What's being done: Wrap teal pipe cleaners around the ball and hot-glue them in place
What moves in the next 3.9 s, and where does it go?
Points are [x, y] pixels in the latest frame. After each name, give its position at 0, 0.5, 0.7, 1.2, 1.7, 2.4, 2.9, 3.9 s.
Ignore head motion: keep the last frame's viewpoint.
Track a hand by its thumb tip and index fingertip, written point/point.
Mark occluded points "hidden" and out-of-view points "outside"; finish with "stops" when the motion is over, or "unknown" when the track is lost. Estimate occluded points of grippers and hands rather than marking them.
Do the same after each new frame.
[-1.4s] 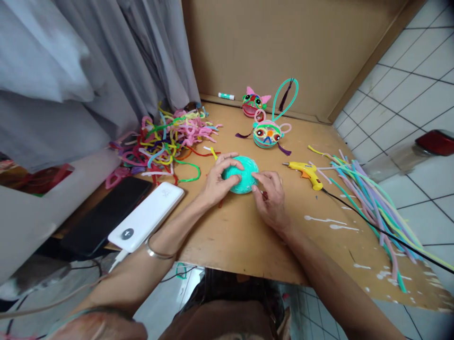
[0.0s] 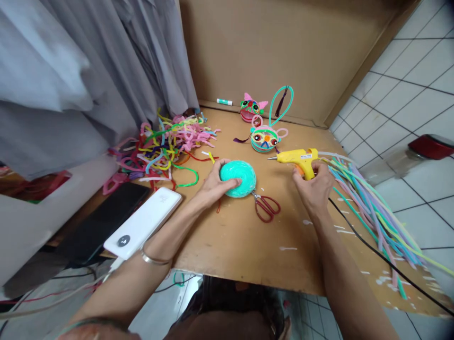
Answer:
yellow hot glue gun: [301, 159] [279, 170] [279, 171] [278, 173] [275, 173] stops
right hand: [295, 171]/[306, 169] [278, 179]/[290, 174] [279, 179]/[290, 173] [278, 180]/[289, 173] [278, 181]/[286, 175] [278, 182]/[285, 176] stops

